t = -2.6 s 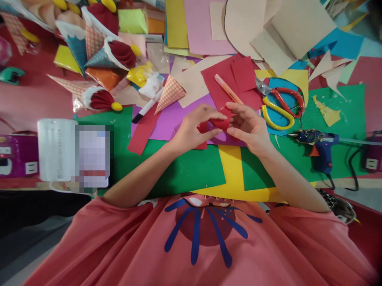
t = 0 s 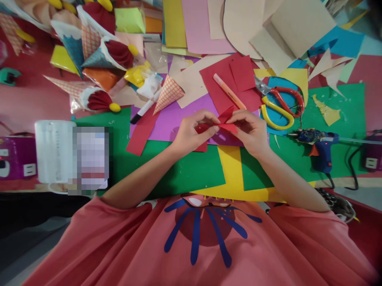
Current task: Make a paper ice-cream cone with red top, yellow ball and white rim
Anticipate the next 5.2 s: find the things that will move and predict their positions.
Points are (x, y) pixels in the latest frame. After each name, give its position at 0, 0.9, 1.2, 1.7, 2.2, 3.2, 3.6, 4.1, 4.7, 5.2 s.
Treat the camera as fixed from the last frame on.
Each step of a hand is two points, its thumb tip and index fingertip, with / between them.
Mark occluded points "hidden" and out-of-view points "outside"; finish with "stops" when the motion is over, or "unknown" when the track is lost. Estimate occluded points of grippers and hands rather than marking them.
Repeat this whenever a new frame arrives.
red paper swirl topping: (223, 123) (224, 124) (224, 125) (225, 123) (221, 124) (220, 131) (223, 140) (215, 125) (220, 126) (220, 128)
left hand: (223, 127)/(218, 125) (221, 124)/(213, 124) (221, 126)/(216, 124) (223, 125)/(222, 123) (219, 120)/(216, 123) (221, 130)/(222, 121) (219, 134)/(229, 133) (212, 118)/(216, 115) (215, 126)/(226, 118) (218, 129)/(229, 120)
right hand: (226, 126)/(226, 125) (222, 126)/(233, 126) (222, 126)/(234, 126) (229, 120)/(232, 121) (224, 129)/(229, 123) (219, 128)/(225, 131) (220, 131)/(225, 135) (221, 135)/(219, 130) (220, 134)/(219, 134) (222, 134)/(222, 133)

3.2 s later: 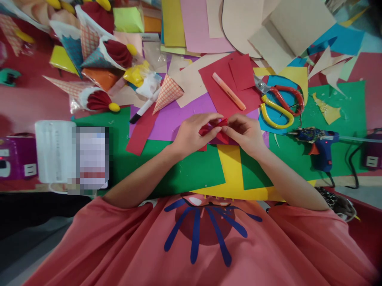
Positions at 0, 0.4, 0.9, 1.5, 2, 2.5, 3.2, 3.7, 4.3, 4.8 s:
red paper swirl topping: (220, 130) (222, 139) (214, 124) (220, 125) (220, 127) (214, 123) (213, 133) (207, 132) (212, 126) (218, 127)
left hand: (220, 129)/(221, 121) (218, 134)/(228, 133) (212, 117)/(215, 115) (214, 125)/(225, 117) (217, 128)/(229, 119) (221, 134)/(228, 110) (217, 139)/(217, 135) (225, 131)/(209, 135) (227, 142)/(221, 109) (227, 150)/(229, 110)
right hand: (219, 127)/(225, 130) (219, 130)/(225, 134) (220, 134)/(218, 129) (220, 133)/(218, 133) (222, 133)/(222, 132) (227, 130)/(219, 129) (220, 140)/(213, 141) (227, 134)/(215, 132) (223, 131)/(217, 125) (228, 127)/(220, 125)

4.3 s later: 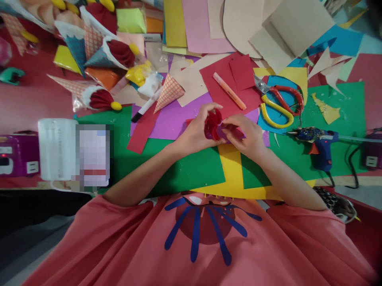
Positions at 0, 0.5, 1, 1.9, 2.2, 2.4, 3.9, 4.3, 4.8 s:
red paper swirl topping: (213, 125) (218, 126) (222, 128) (217, 129) (223, 121) (221, 120) (221, 112) stops
orange checkered paper cone: (169, 92) (169, 92) (169, 92) (169, 92) (169, 92) (169, 92) (204, 128) (203, 127) (200, 118)
blue hot glue gun: (321, 143) (321, 143) (321, 143) (321, 143) (321, 143) (321, 143) (334, 143) (303, 119) (268, 104)
left hand: (228, 141)/(221, 108) (227, 149)/(230, 109) (222, 147)/(232, 116) (227, 138)/(227, 125) (214, 125)/(219, 96) (190, 95)/(182, 71) (210, 146)/(211, 118) (208, 144)/(211, 116) (208, 131)/(203, 107)
right hand: (224, 130)/(218, 124) (228, 126)/(220, 124) (231, 128)/(228, 130) (225, 131)/(223, 132) (228, 122)/(223, 118) (226, 120)/(222, 112) (307, 154)/(319, 147) (289, 135)/(292, 129) (251, 117)/(252, 118)

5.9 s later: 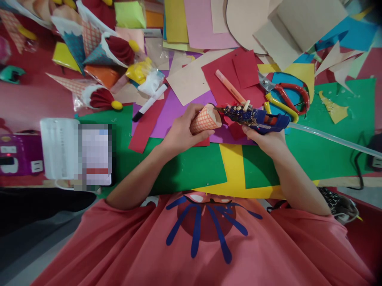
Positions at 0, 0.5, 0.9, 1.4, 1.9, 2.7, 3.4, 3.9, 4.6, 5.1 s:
left hand: (213, 132)/(207, 110) (215, 134)/(210, 110) (214, 133)/(209, 112) (213, 130)/(212, 110) (210, 127)/(211, 112) (203, 115)/(213, 122) (210, 129)/(211, 113) (209, 124)/(209, 111) (206, 121)/(209, 115) (204, 117)/(213, 118)

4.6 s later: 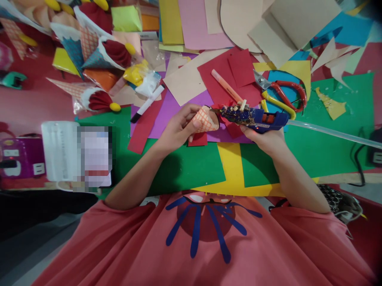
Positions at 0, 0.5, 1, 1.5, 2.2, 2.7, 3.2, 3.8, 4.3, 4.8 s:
left hand: (202, 120)/(206, 115) (199, 116)/(210, 117) (205, 122)/(206, 117) (203, 119)/(210, 124) (202, 119)/(210, 122) (200, 116)/(212, 122) (197, 112)/(205, 128) (200, 118)/(211, 128) (199, 116)/(211, 132) (196, 114)/(204, 121)

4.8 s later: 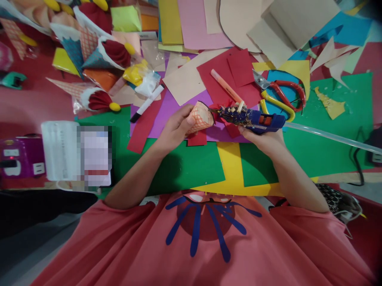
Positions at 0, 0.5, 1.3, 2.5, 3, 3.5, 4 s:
red paper swirl topping: (220, 114) (220, 114) (220, 114) (228, 117) (229, 114) (222, 121) (220, 122)
orange checkered paper cone: (200, 118) (194, 107) (188, 102) (198, 114) (202, 120) stops
blue hot glue gun: (255, 120) (298, 108) hidden (322, 124) stops
left hand: (195, 114)/(203, 121) (193, 111)/(196, 103) (188, 106)/(189, 98) (202, 126)/(202, 102) (208, 133)/(206, 109) (210, 134)/(207, 110) (208, 135)/(209, 113)
right hand: (231, 128)/(240, 123) (286, 115)/(293, 116) unknown

